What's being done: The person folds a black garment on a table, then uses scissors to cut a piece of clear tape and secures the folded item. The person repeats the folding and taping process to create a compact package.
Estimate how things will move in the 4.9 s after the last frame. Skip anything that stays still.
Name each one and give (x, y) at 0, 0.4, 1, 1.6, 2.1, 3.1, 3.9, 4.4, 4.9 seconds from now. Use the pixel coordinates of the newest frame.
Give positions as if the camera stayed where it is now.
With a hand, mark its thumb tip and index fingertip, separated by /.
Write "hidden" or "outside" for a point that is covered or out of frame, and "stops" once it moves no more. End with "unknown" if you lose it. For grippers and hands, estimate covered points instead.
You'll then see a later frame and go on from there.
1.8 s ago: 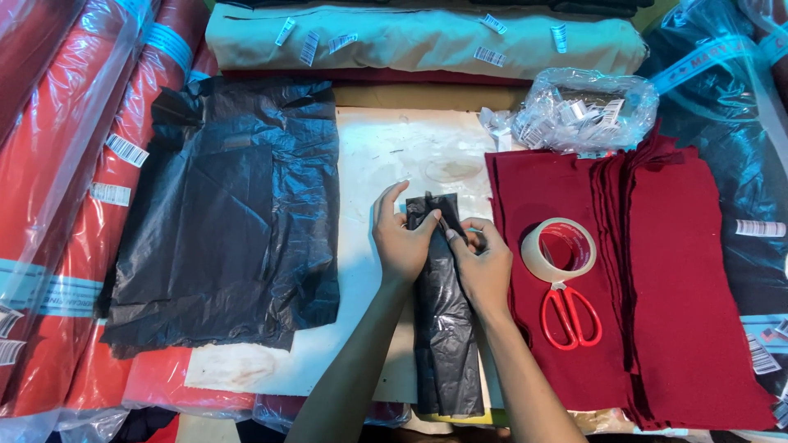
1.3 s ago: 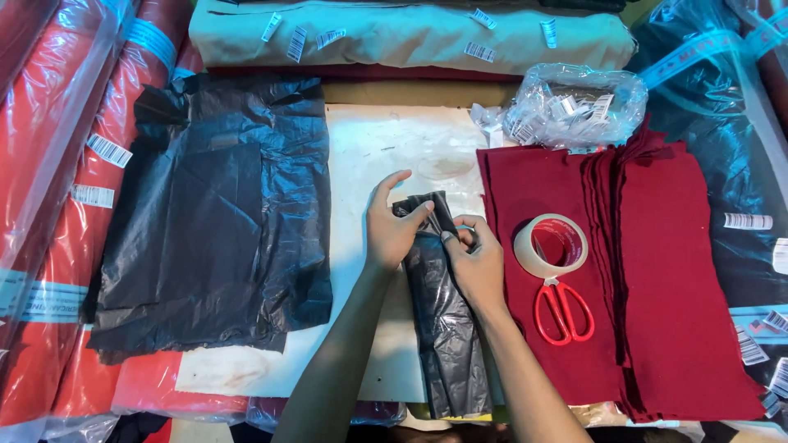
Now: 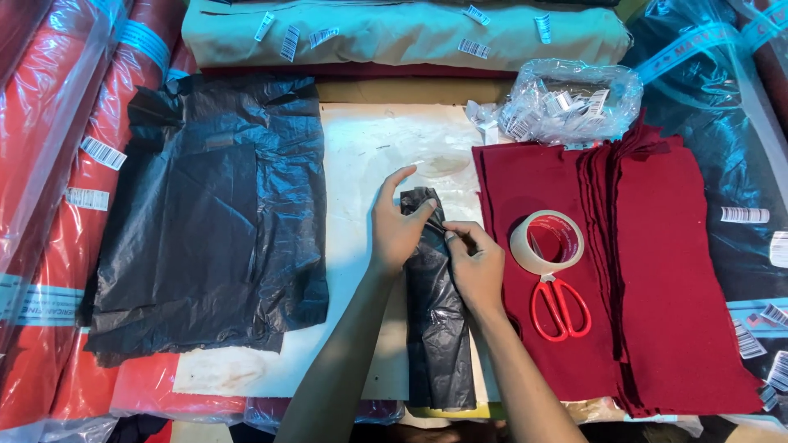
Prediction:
left hand: (431, 197)/(415, 162) (424, 194)/(413, 170) (421, 191)/(411, 170) (423, 206)/(408, 176) (423, 222)/(395, 197) (432, 226)/(415, 189) (431, 230)/(419, 189) (437, 230)/(420, 193) (434, 233)/(429, 197)
right hand: (452, 234)/(443, 222) (451, 238)/(446, 228) (448, 228)/(440, 238) (452, 226)/(447, 236) (459, 225)/(455, 235) (458, 208)/(456, 201) (449, 189)/(449, 191) (457, 209)/(457, 195) (460, 212)/(458, 207)

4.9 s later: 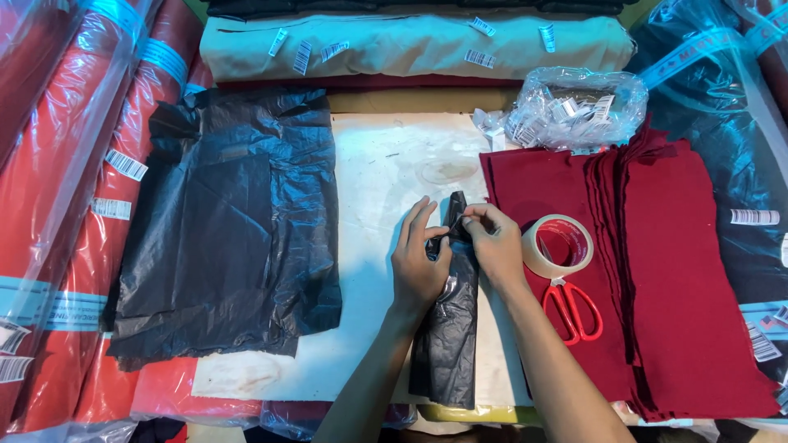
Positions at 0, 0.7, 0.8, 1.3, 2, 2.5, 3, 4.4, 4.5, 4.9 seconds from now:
black plastic-wrapped package: (452, 305) (453, 305) (455, 306) (454, 305) (446, 300) (450, 305) (448, 319) stops
left hand: (441, 239)/(435, 203) (439, 240)/(439, 208) (449, 241)/(446, 212) (451, 252)/(434, 216) (426, 232)/(417, 205) (446, 260)/(424, 220) (433, 268)/(421, 222) stops
right hand: (466, 217)/(464, 212) (460, 208)/(473, 200) (455, 208)/(467, 198) (453, 210)/(462, 197) (454, 204)/(455, 200) (457, 207)/(456, 193) (448, 263)/(430, 251) (456, 256)/(449, 245) (455, 239)/(451, 221) (440, 231)/(438, 220)

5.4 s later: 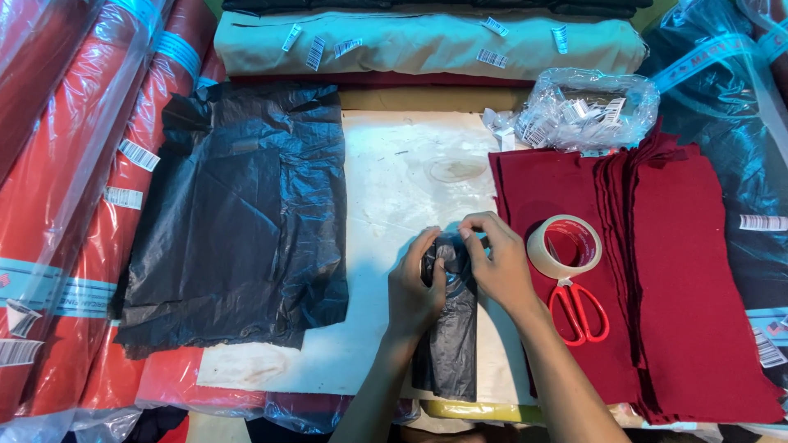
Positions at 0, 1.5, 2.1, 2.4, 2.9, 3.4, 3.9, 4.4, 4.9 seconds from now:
black plastic-wrapped package: (453, 315) (452, 317) (451, 317) (452, 317) (448, 318) (446, 316) (451, 310) (448, 286) (457, 291)
left hand: (438, 259)/(436, 225) (446, 279)/(446, 266) (446, 282)/(444, 267) (443, 278)/(443, 265) (420, 269)/(428, 252) (433, 250)/(432, 228) (450, 243)/(443, 225) (356, 240)/(361, 222) (396, 272)/(385, 250)
right hand: (465, 230)/(461, 230) (449, 265)/(455, 265) (446, 264)/(451, 253) (453, 262)/(453, 256) (462, 292)/(457, 275) (465, 284)/(466, 264) (465, 289)/(486, 249) (449, 334)/(443, 296) (505, 316)/(519, 285)

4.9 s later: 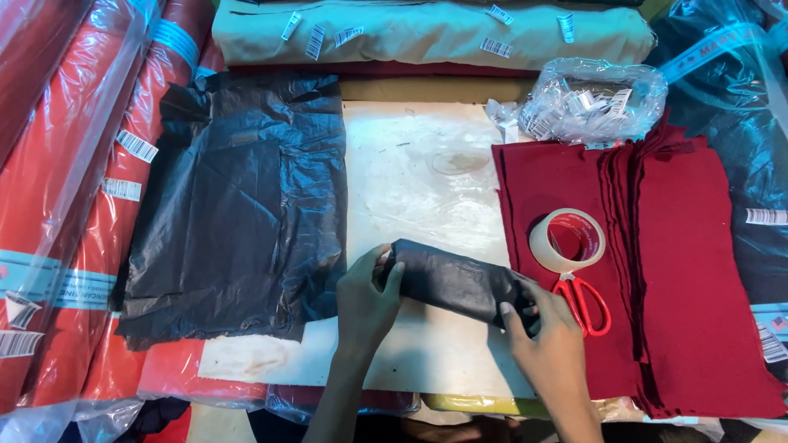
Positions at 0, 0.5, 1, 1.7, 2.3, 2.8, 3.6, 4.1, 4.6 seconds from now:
black plastic-wrapped package: (461, 284) (456, 290) (455, 292) (445, 315) (446, 326) (460, 328) (460, 325) (460, 323) (453, 315)
left hand: (400, 265)/(388, 243) (404, 268)/(395, 242) (392, 265)/(393, 255) (419, 254)/(413, 249) (434, 252)/(428, 239) (426, 246)/(434, 248) (437, 253)/(437, 256) (443, 258)/(439, 252) (431, 251)/(428, 242)
right hand: (509, 310)/(523, 279) (493, 316)/(496, 292) (505, 312)/(515, 283) (450, 290)/(446, 289) (449, 260)/(448, 238) (459, 255)/(456, 245) (464, 245)/(461, 231) (465, 247)/(465, 234) (453, 256)/(455, 233)

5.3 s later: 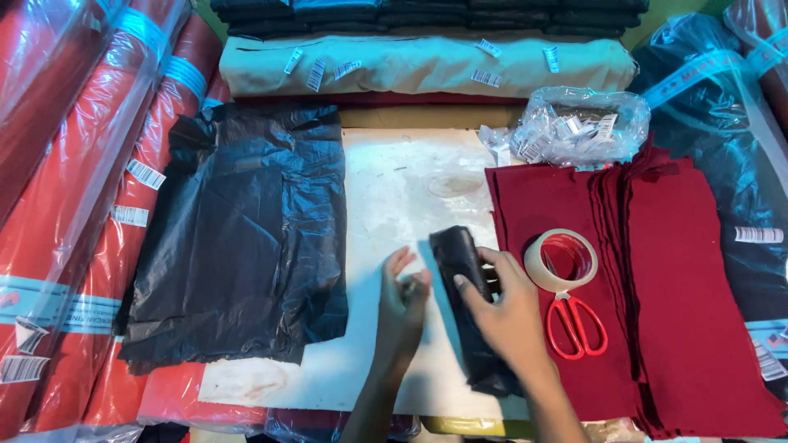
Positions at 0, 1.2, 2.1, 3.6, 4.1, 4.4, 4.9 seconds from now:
black plastic-wrapped package: (470, 310) (451, 321) (449, 319) (450, 322) stops
left hand: (425, 275)/(407, 248) (435, 279)/(442, 275) (444, 308)/(433, 266) (444, 310)/(433, 267) (440, 306)/(433, 266) (442, 307)/(437, 268) (438, 305)/(441, 271)
right hand: (461, 279)/(473, 252) (450, 296)/(455, 304) (451, 297)/(443, 301) (457, 300)/(449, 286) stops

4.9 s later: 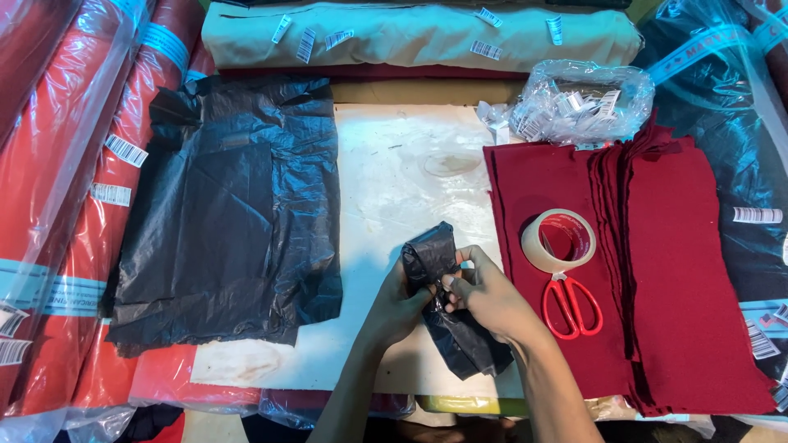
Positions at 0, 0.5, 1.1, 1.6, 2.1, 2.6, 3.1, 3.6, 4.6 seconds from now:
left hand: (433, 287)/(438, 252) (437, 279)/(428, 241) (436, 279)/(427, 244) (435, 278)/(426, 242) (441, 277)/(428, 240) (441, 274)/(431, 240) (445, 275)/(434, 241) (440, 277)/(432, 240) (428, 255)/(431, 235)
right hand: (449, 279)/(442, 269) (455, 272)/(460, 256) (459, 290)/(454, 280) (453, 282)/(447, 281) (449, 280)/(453, 281) (452, 276)/(449, 279) (454, 286)/(452, 279) (446, 275)/(449, 277) (465, 242)/(457, 241)

